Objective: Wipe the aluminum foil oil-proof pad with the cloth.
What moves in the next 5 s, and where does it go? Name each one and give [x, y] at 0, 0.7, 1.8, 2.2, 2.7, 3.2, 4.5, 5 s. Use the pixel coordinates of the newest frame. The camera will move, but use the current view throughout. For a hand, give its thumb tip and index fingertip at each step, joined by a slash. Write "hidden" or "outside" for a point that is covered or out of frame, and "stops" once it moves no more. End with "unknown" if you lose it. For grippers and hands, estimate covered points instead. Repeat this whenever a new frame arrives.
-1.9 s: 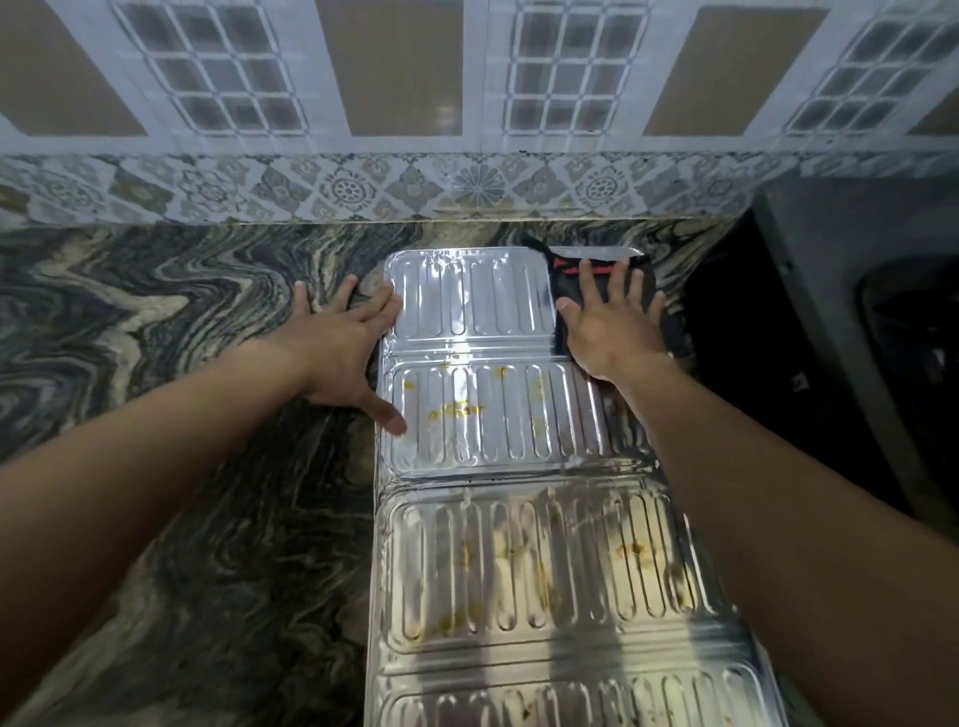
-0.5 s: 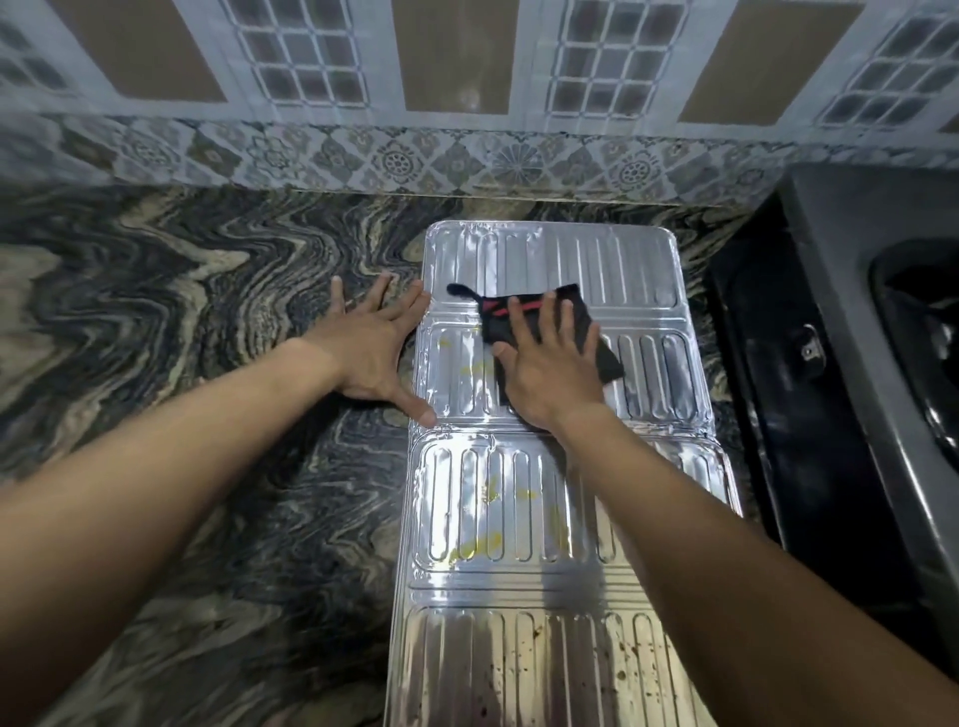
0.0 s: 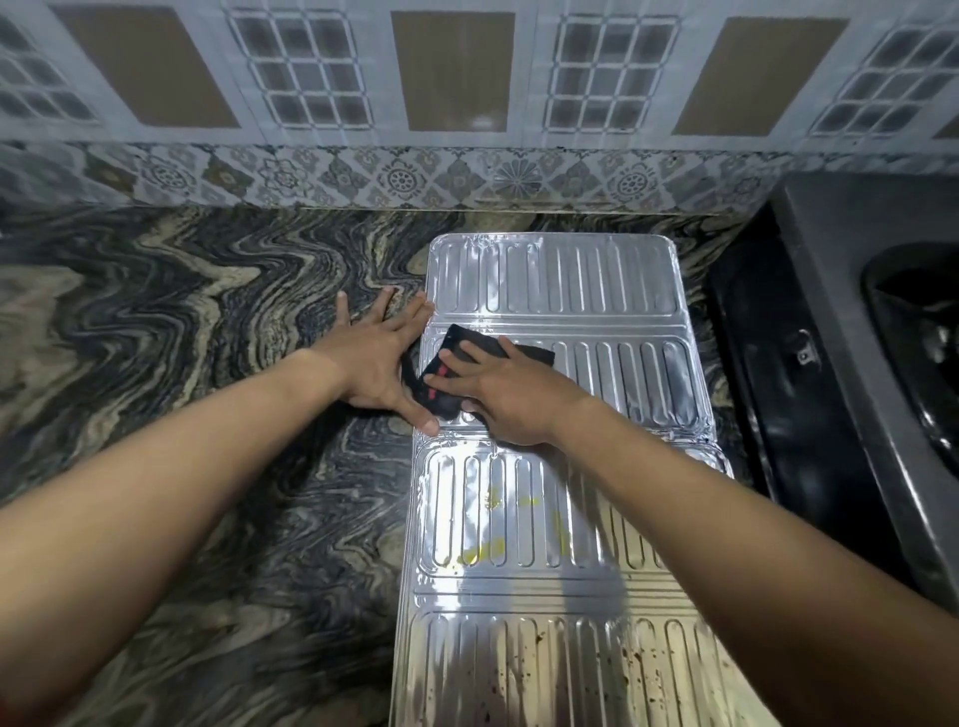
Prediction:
black cloth with red trim: [479, 375] [514, 355] [653, 370] [656, 375] [641, 403] [594, 495] [564, 510] [492, 624]
left hand: [439, 433]/[432, 302] [439, 433]/[432, 302] [445, 435]/[434, 302] [453, 515]/[465, 381] [445, 531]/[461, 387] [447, 530]/[463, 387] [413, 559]/[453, 413] [413, 559]/[453, 412]
right hand: [466, 401]/[424, 369] [466, 375]/[455, 329] [621, 383]/[637, 335] [626, 385]/[630, 339] [643, 421]/[624, 386] [543, 512]/[542, 454] [512, 518]/[513, 459] [464, 676]/[435, 615]

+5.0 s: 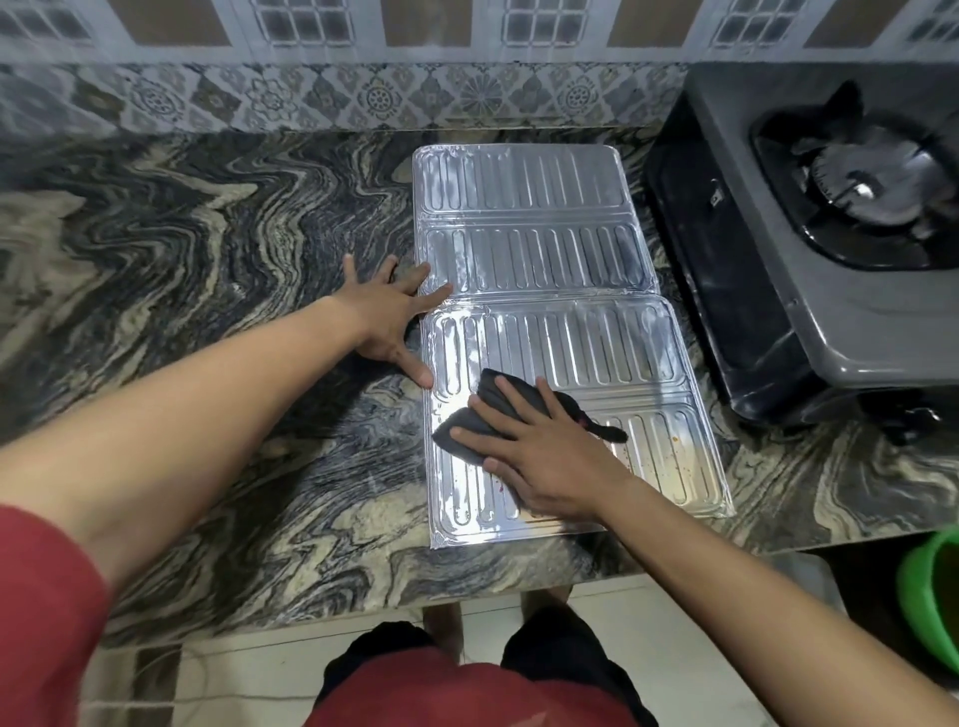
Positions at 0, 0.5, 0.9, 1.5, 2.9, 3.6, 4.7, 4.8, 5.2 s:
black cloth with red trim: [502, 420] [609, 349] [644, 361] [638, 391] [606, 458] [629, 452] [686, 460] [685, 466] [670, 477]
left hand: [434, 386]/[450, 280] [435, 388]/[451, 282] [436, 388]/[450, 282] [455, 450]/[454, 342] [450, 421]/[455, 346] [447, 420]/[453, 342] [447, 419]/[457, 340] [449, 420]/[459, 339] [645, 457]/[611, 415]
right hand: [486, 456]/[456, 423] [579, 354]/[578, 317] [615, 368]/[626, 331] [603, 392]/[615, 350] [566, 449]/[570, 403] [600, 450]/[592, 404] [654, 472]/[655, 420] [639, 483]/[648, 426] [684, 470]/[680, 420]

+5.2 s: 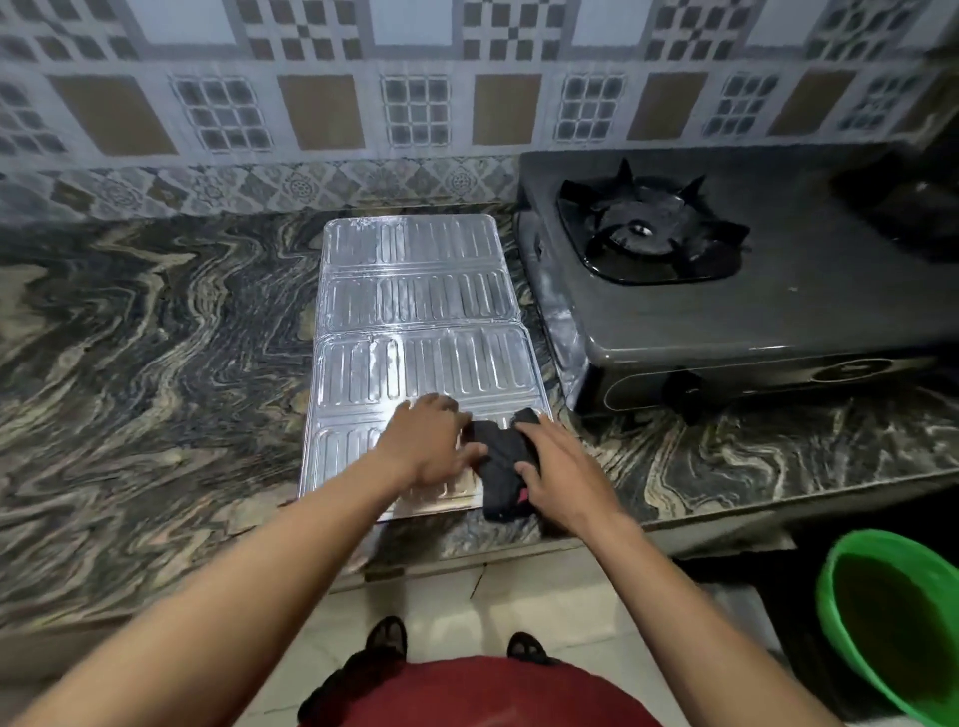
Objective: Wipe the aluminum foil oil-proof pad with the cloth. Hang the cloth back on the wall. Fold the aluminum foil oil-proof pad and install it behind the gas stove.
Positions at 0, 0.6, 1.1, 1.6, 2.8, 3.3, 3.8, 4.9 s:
black cloth with red trim: [503, 462] [504, 449] [526, 211] outside outside outside outside outside
left hand: [484, 447]/[468, 419] [483, 414]/[488, 403] [470, 113]/[495, 81] outside outside outside outside [380, 389]/[304, 395]
right hand: [519, 458]/[518, 417] [509, 452]/[533, 428] [585, 150]/[577, 93] outside outside outside outside [372, 344]/[326, 327]

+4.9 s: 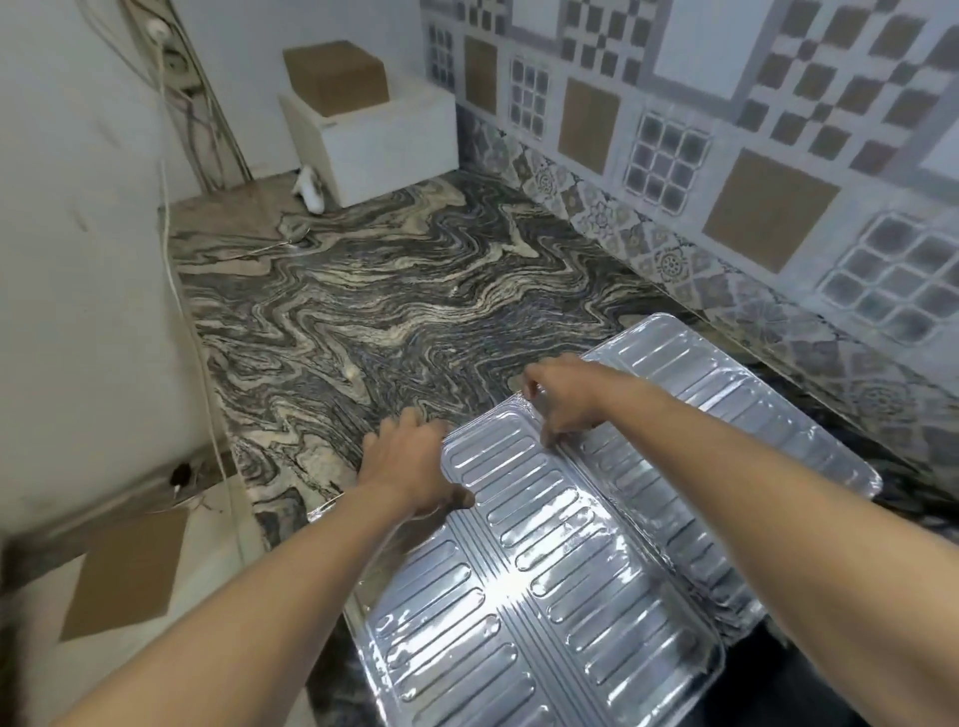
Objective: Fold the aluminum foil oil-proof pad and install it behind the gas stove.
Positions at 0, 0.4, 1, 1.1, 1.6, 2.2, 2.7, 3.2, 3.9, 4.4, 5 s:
ribbed aluminum foil pad: [617, 517] [617, 504] [618, 341] [630, 339] [631, 333] [626, 328] [813, 337] [941, 384] outside outside outside
left hand: [485, 500]/[444, 427] [490, 496]/[449, 431] [522, 228]/[540, 196] [555, 208]/[557, 179] [622, 174]/[511, 124] [549, 178]/[401, 158] [789, 215]/[808, 199] outside outside outside outside
right hand: [539, 453]/[528, 396] [538, 422]/[534, 373] [763, 204]/[722, 186] [790, 204]/[752, 202] [784, 196]/[748, 199] [834, 163]/[727, 145] outside outside outside outside outside

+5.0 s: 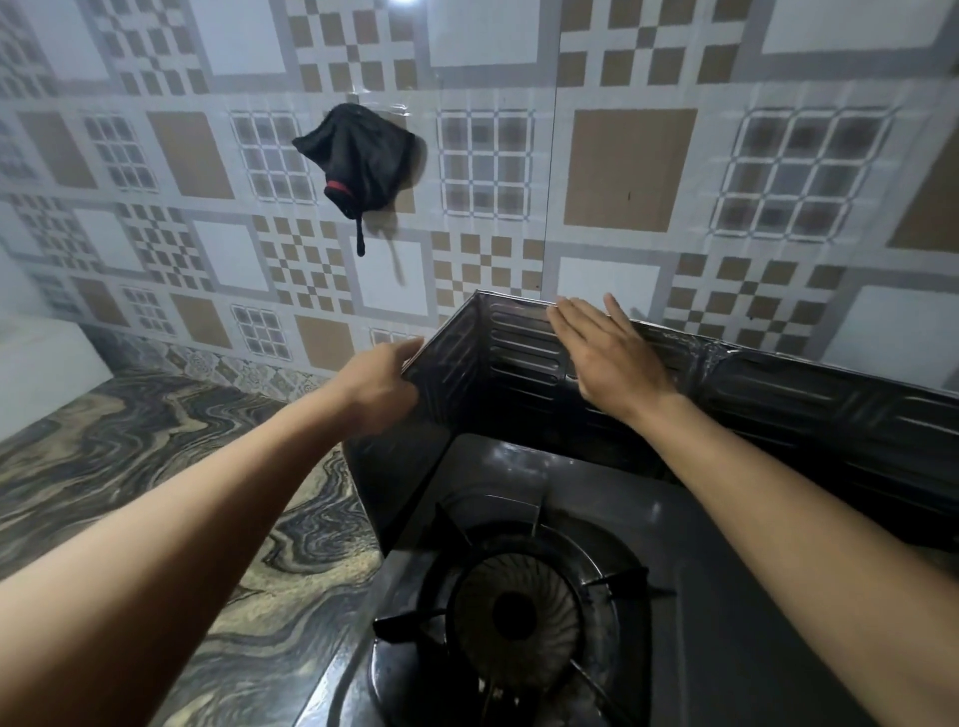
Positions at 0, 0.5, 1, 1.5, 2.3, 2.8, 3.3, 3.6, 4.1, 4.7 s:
ribbed aluminum foil pad: [607, 402] [606, 392] [600, 382] [603, 383] [594, 382] [595, 383] [589, 388] [577, 381] [580, 381] [585, 394]
left hand: [407, 392]/[440, 355] [412, 388]/[442, 324] [417, 392]/[441, 324] [429, 388]/[445, 319] [406, 403]/[434, 347] [382, 389]/[406, 336] [394, 427]/[414, 386] [385, 417]/[396, 393] [390, 410]/[407, 397] [397, 410]/[401, 376]
right hand: [594, 356]/[559, 310] [633, 386]/[644, 320] [635, 392]/[632, 337] [621, 405]/[618, 354] [588, 381]/[566, 328] [577, 375]/[569, 322] [457, 380]/[425, 291] [433, 370]/[424, 309] [437, 366]/[434, 303] [503, 366]/[496, 311]

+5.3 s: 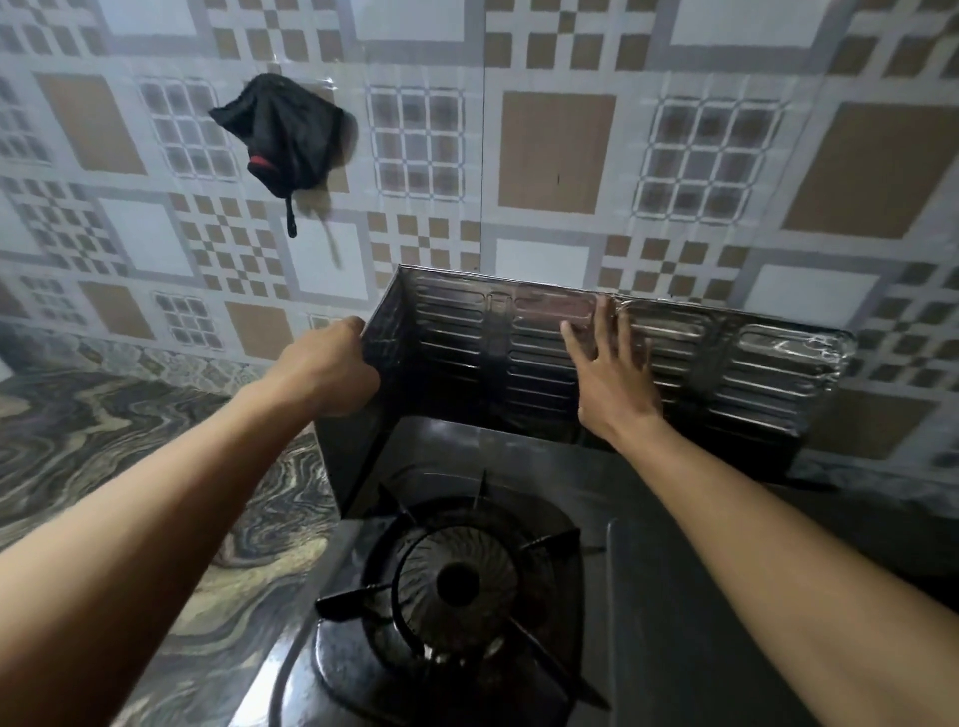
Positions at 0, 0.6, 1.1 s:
left hand: [363, 371]/[367, 339] [359, 371]/[359, 322] [369, 369]/[355, 317]
right hand: [596, 394]/[570, 316] [590, 373]/[606, 316] [615, 375]/[630, 315]

